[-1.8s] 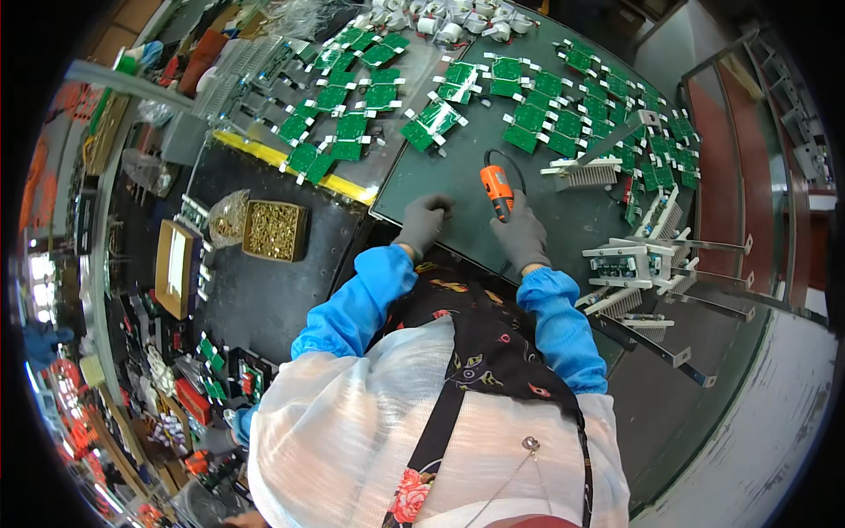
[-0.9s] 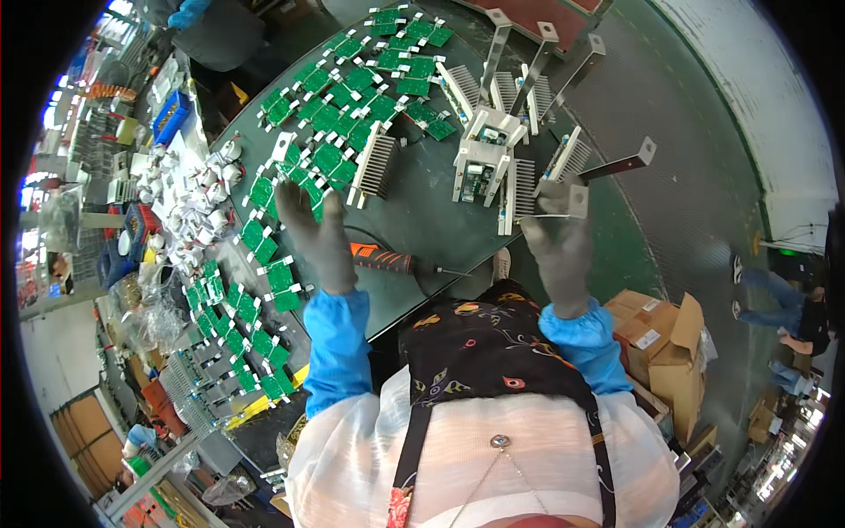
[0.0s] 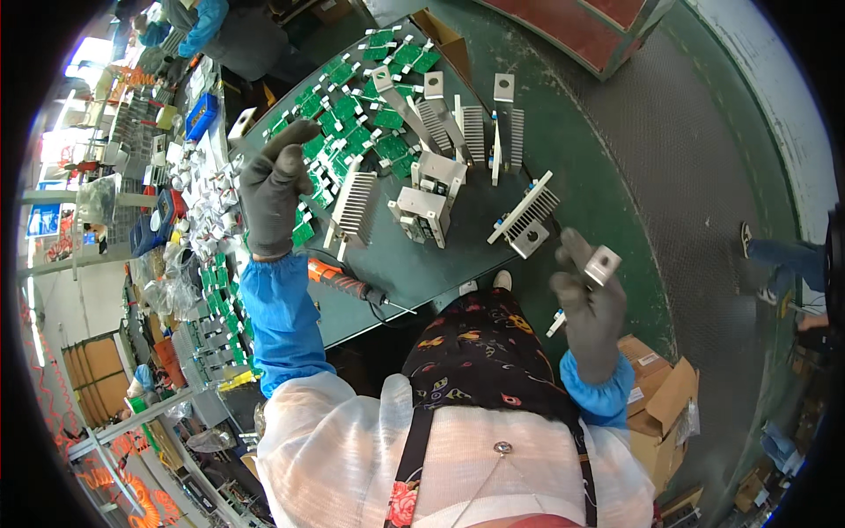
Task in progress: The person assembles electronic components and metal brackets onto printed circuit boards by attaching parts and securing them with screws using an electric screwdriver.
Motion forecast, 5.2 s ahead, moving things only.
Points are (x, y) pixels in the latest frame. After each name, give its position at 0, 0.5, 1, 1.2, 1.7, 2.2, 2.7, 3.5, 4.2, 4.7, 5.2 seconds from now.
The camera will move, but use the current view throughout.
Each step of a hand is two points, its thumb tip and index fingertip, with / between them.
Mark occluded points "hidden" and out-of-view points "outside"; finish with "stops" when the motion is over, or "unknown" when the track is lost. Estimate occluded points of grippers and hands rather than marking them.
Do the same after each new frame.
heat sink assembly with long bracket: (565, 310) (559, 265) (593, 207) (603, 125) (626, 124) (646, 123) (660, 50) outside hidden hidden hidden
heat sink assembly with long bracket: (526, 211) (539, 217) (552, 192) (572, 179) (534, 195) (624, 164) (632, 127) outside hidden hidden hidden
heat sink assembly with long bracket: (507, 139) (507, 139) (507, 139) (507, 139) (505, 153) (572, 133) (598, 110) outside hidden hidden hidden
heat sink assembly with long bracket: (469, 132) (469, 132) (469, 132) (469, 132) (462, 137) (454, 77) (480, 1) outside outside outside outside
heat sink assembly with long bracket: (433, 125) (433, 125) (430, 121) (427, 128) (432, 139) (414, 91) (448, 38) outside outside outside outside
heat sink assembly with long bracket: (351, 205) (365, 170) (389, 172) (368, 200) (380, 202) (334, 119) (359, 83) outside outside outside outside
left hand: (293, 151)/(303, 126) (363, 115)/(358, 85) (433, 118)/(409, 48) (446, 133)/(404, 48) (432, 119)/(427, 80) (398, 4)/outside outside outside unknown
right hand: (552, 279)/(568, 242) (577, 208)/(568, 210) (540, 126)/(529, 114) (545, 125)/(551, 118) (500, 108)/(498, 111) (636, 67)/(624, 65) (633, 70)/(630, 69) unknown

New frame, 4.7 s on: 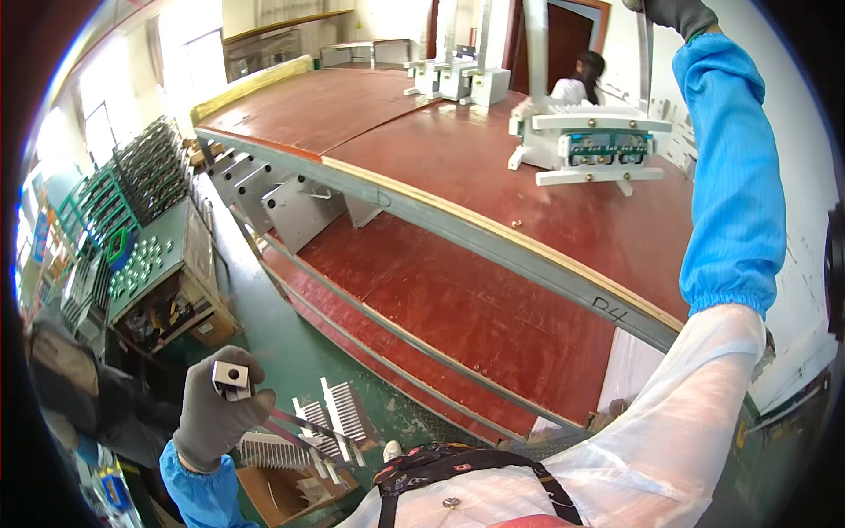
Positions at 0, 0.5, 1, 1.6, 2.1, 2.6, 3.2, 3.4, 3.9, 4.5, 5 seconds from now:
heat sink assembly with long bracket: hidden hidden (556, 124) (550, 130) (550, 130) (575, 138) (596, 145) (602, 151) (591, 146) (571, 139) (571, 139)
heat sink assembly with long bracket: (601, 148) (656, 152) (650, 189) (627, 165) hidden hidden (621, 160) stops
heat sink assembly with long bracket: (539, 132) (498, 124) (498, 124) (498, 124) (498, 124) (498, 124) (498, 124) (498, 124) (488, 132) (681, 195) (663, 182)
heat sink assembly with long bracket: (345, 414) (348, 316) (332, 336) (326, 334) (312, 347) (295, 349) (298, 341) (312, 334) (292, 343) (302, 353) (267, 222)
heat sink assembly with long bracket: (316, 430) (314, 301) (299, 315) (284, 310) (269, 325) (246, 329) (256, 317) (268, 310) (236, 310) (250, 323) (223, 213)
heat sink assembly with long bracket: (275, 451) (265, 328) (245, 338) (244, 330) (239, 346) (225, 353) (235, 341) (244, 329) (221, 330) (213, 324) (159, 215)
left hand: (267, 399)/(255, 385) (235, 294)/(230, 277) (213, 290)/(202, 279) (235, 296)/(215, 281) (217, 317)/(212, 302) (212, 334)/(208, 315) (219, 315)/(214, 301) (222, 304)/(214, 291) (208, 316)/(206, 292) (192, 308)/(187, 276) (244, 33)/(238, 30)
right hand: outside outside outside (639, 30)/(633, 50) (497, 83)/(499, 78) (438, 58)/(446, 66) outside/(615, 2) outside/(624, 8) (447, 122)/(448, 115) (735, 64)/(727, 67) (688, 138)/(685, 129)

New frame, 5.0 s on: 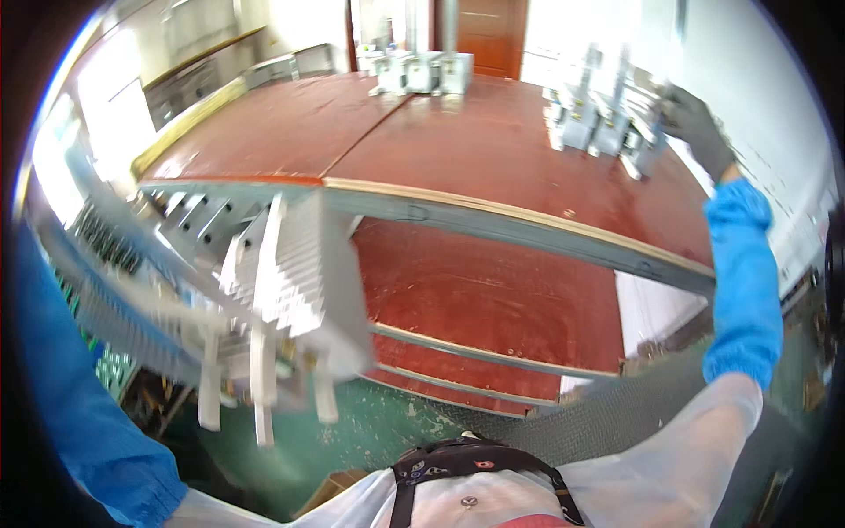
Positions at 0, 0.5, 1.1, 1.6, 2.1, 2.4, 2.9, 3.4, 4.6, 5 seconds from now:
heat sink assembly with long bracket: (573, 121) (573, 121) (573, 121) (573, 121) (573, 121) (573, 121) (573, 121) (580, 116) (582, 86) (582, 86)
heat sink assembly with long bracket: (609, 131) (609, 131) (609, 131) (609, 131) (609, 131) (609, 131) (609, 131) (611, 129) (606, 95) (606, 95)
heat sink assembly with long bracket: (643, 143) hidden hidden hidden hidden hidden (637, 146) (642, 136) (629, 108) (629, 108)
heat sink assembly with long bracket: (314, 284) (457, 97) (519, 118) (513, 106) (517, 123) (508, 122) (533, 119) (541, 116) (558, 79) (558, 79)
heat sink assembly with long bracket: (251, 290) (387, 138) (464, 131) (462, 113) (464, 110) (457, 112) (484, 111) (494, 108) (530, 71) (530, 71)
heat sink assembly with long bracket: (145, 317) (261, 105) (353, 92) (406, 111) (406, 105) (408, 104) (448, 96) (464, 83) (501, 64) (501, 64)
right hand: (660, 101)/(653, 91) outside (480, 2)/(481, 13) (482, 21)/(483, 26) (498, 72)/(509, 58) (469, 50)/(469, 45) (539, 51)/(553, 36) (635, 152)/(638, 123) (654, 140)/(666, 113) (694, 439)/(715, 411)

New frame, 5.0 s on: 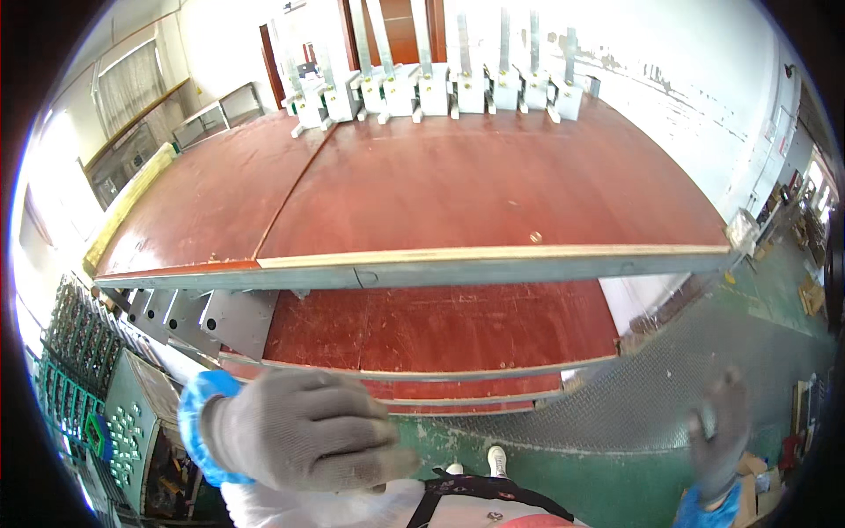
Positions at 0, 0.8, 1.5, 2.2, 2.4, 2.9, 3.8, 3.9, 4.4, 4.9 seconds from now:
left hand: (383, 443)/(386, 420) (676, 482)/(683, 471) (726, 517)/(723, 519) unknown
right hand: (704, 416)/(720, 384) outside outside unknown

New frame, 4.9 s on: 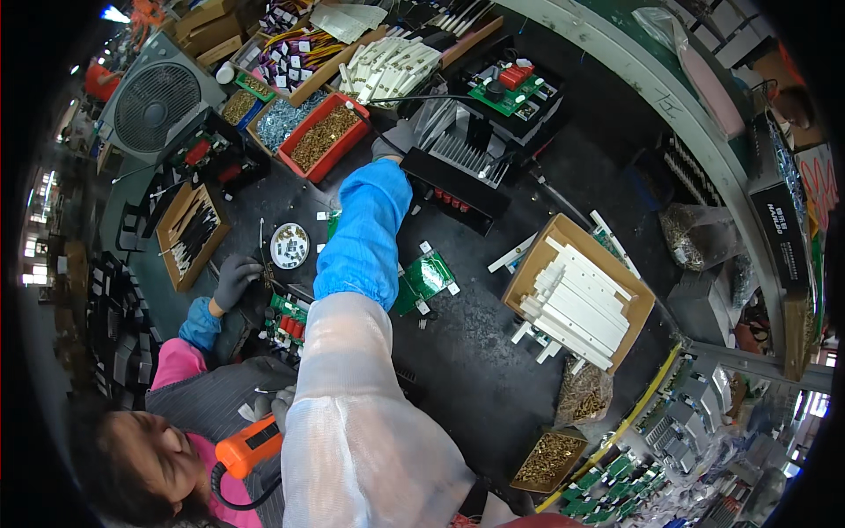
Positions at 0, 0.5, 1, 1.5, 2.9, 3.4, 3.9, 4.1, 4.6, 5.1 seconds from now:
bundle of long metal brackets: (403, 132) (421, 131) (405, 115) (296, 96) outside (239, 510) outside outside outside outside
long metal bracket: hidden hidden hidden (390, 149) hidden (383, 211) (543, 523) outside outside outside
left hand: (410, 130)/(404, 131) (415, 145)/(402, 133) (402, 140)/(384, 116) (319, 79)/(313, 85) outside outside/(288, 509) outside outside outside outside
right hand: (501, 510)/(523, 489) (500, 507)/(523, 489) (506, 490)/(524, 476) (498, 501)/(514, 487) (405, 192)/(410, 186) (376, 210)/(383, 201) (511, 518)/(540, 490) outside outside outside

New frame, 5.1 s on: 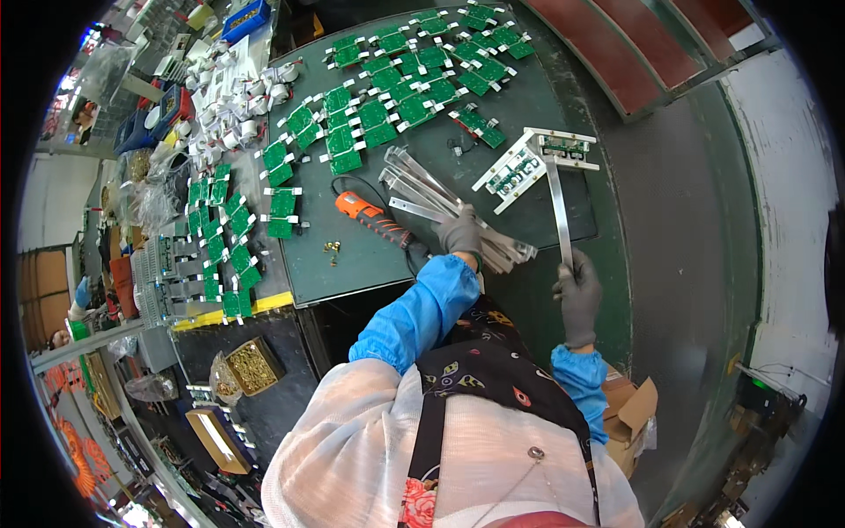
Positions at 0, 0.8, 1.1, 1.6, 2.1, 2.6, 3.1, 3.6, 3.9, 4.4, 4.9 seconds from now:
bundle of long metal brackets: (456, 211) (463, 206) (463, 206) (463, 206) (463, 206) (463, 206) (463, 206) (445, 208) (436, 212) (426, 204) (425, 188)
long metal bracket: (558, 211) (518, 108) (488, 149) (611, 146) (573, 131) (571, 123) (588, 188) (538, 203) (585, 203) (447, 173) hidden
long metal bracket: hidden (491, 218) (491, 218) (491, 218) (491, 218) (491, 218) (491, 218) (491, 213) (586, 199) (445, 168) hidden
heat sink module with white rails: (561, 148) (561, 148) (561, 148) (561, 148) (536, 148) (518, 134) stops
left hand: (462, 206)/(438, 212) (452, 249)/(455, 242) (458, 228)/(448, 201) (493, 188)/(504, 153) (490, 198)/(494, 158) (499, 184)/(491, 138) (447, 230)/(451, 186) (437, 229)/(468, 199) (426, 218)/(446, 204) (433, 216)/(443, 191) (382, 280)/(369, 260)
right hand: (564, 266)/(568, 250) (528, 152)/(532, 147) (525, 184)/(526, 173) (594, 186)/(594, 180) (556, 171)/(555, 174) (563, 165)/(560, 165) (580, 230)/(585, 217) (525, 220)/(520, 217) (571, 249)/(584, 233) (483, 203)/(473, 174) (457, 221)/(449, 185)

